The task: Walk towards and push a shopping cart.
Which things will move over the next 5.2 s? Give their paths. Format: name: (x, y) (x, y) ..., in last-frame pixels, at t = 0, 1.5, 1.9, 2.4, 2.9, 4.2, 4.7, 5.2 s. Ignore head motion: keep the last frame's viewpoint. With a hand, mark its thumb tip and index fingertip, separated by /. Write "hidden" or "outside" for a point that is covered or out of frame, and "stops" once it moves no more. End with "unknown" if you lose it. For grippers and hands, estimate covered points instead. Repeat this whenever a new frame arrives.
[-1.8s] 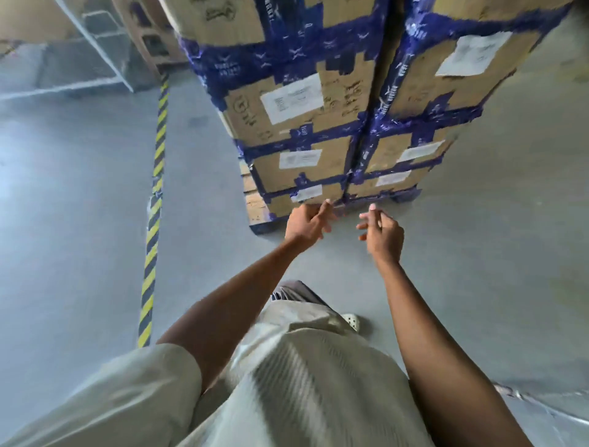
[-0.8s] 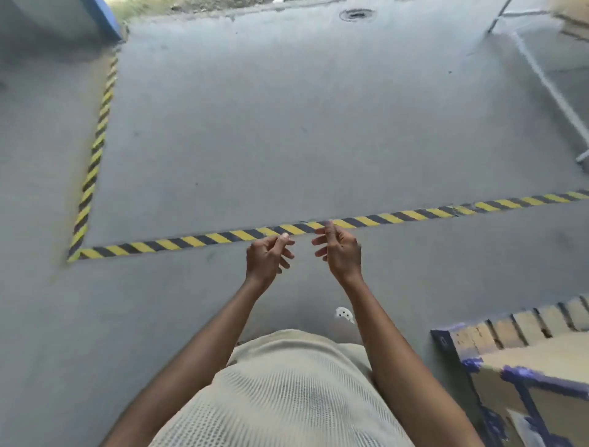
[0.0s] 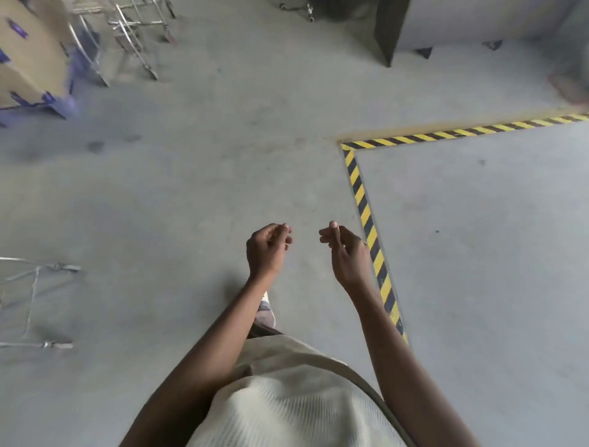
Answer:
wire shopping cart with one red front corner: (20, 304) (20, 304) (20, 304) outside outside outside outside (37, 88)
left hand: (286, 226)/(292, 234) outside outside outside outside outside outside outside/(1, 133)
right hand: (335, 221)/(321, 236) outside/(8, 83) outside outside outside outside outside (1, 148)/(34, 167)

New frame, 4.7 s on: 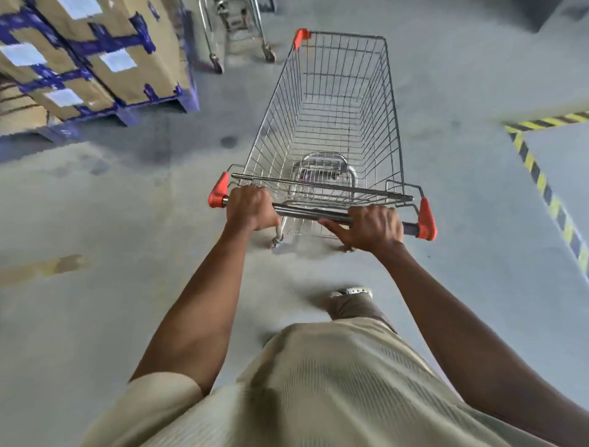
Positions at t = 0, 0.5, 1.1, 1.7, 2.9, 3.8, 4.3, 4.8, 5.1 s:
wire shopping cart with one red front corner: (331, 138) (469, 102) outside outside outside outside outside outside outside
left hand: (272, 219)/(262, 215) (393, 149)/(371, 153) (491, 90)/(481, 88) (573, 27)/(568, 27) outside outside outside outside outside
right hand: (320, 223)/(356, 221) (429, 176)/(460, 196) (545, 105)/(567, 141) outside outside outside outside outside outside

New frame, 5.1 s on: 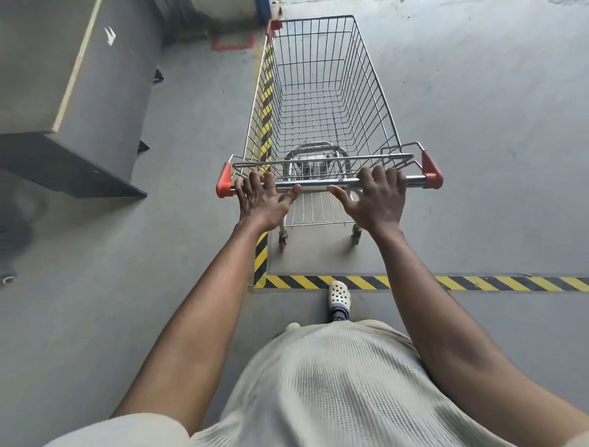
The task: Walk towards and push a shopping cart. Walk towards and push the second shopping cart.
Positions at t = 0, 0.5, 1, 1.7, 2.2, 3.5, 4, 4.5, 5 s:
wire shopping cart with one red front corner: (316, 115) (315, 106) (314, 87) (279, 214) stops
left hand: (297, 187)/(270, 181) (301, 171)/(276, 170) (279, 140)/(253, 125) (273, 207)/(238, 194) outside outside unknown
right hand: (334, 187)/(365, 181) (337, 167)/(364, 164) (326, 142)/(343, 139) (278, 213)/(276, 188) outside outside unknown

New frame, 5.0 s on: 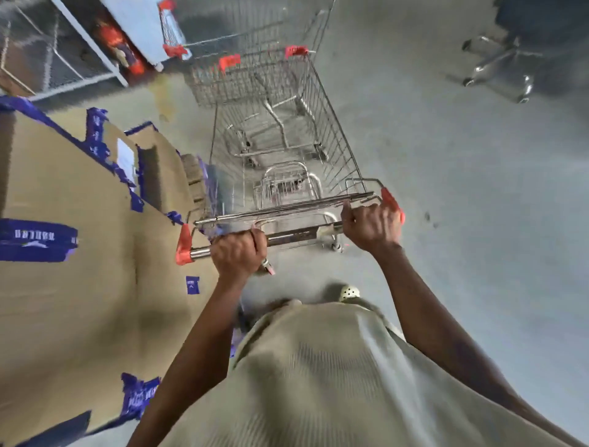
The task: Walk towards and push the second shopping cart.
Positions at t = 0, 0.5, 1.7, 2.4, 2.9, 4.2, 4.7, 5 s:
wire shopping cart with stickered handle: (276, 157) (350, 156) outside outside outside hidden hidden hidden
left hand: (249, 228)/(244, 245) (280, 209)/(266, 212) outside/(574, 293) outside outside unknown
right hand: (351, 204)/(361, 224) (369, 241)/(369, 272) outside outside outside unknown

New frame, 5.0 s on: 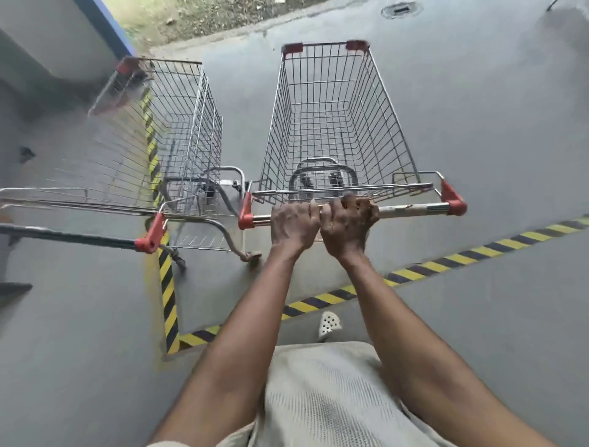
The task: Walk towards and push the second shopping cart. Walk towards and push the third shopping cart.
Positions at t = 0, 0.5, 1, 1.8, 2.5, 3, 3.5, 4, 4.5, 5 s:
wire shopping cart with stickered handle: (327, 138) (293, 110) (276, 102) (290, 219) stops
left hand: (312, 201)/(305, 215) (302, 205)/(298, 164) (289, 211)/(285, 158) (286, 293)/(264, 263) outside outside outside outside unknown
right hand: (329, 207)/(332, 211) (330, 149)/(330, 150) (329, 157)/(318, 132) (289, 237)/(294, 193) outside outside outside outside outside unknown

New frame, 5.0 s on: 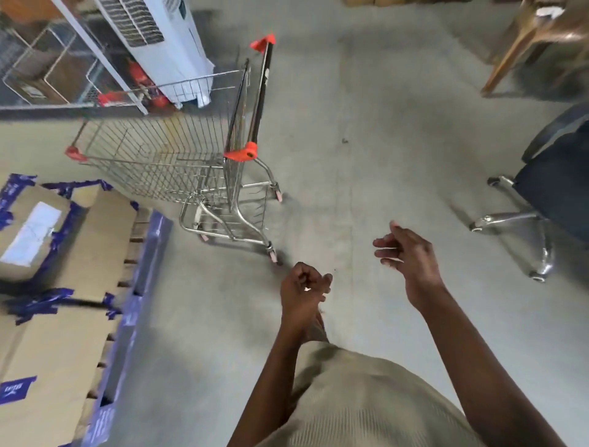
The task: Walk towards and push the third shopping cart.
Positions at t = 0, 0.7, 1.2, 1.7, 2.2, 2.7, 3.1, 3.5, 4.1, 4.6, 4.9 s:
wire shopping cart with red corners: (193, 152) (180, 87) (190, 96) (181, 98) (150, 130) (106, 187) (82, 271) outside outside hidden hidden
left hand: (330, 280)/(317, 284) (271, 106)/(256, 101) (265, 122)/(260, 136) (250, 129)/(251, 144) (223, 166)/(220, 172) (200, 200)/(203, 212) (202, 246)/(200, 253) (173, 379)/(186, 389) outside outside unknown
right hand: (389, 225)/(383, 242) (274, 73)/(278, 82) (248, 98)/(265, 98) (251, 99)/(249, 121) (221, 148)/(226, 144) (198, 189)/(203, 189) (182, 232)/(183, 232) (155, 373)/(145, 361) outside outside unknown

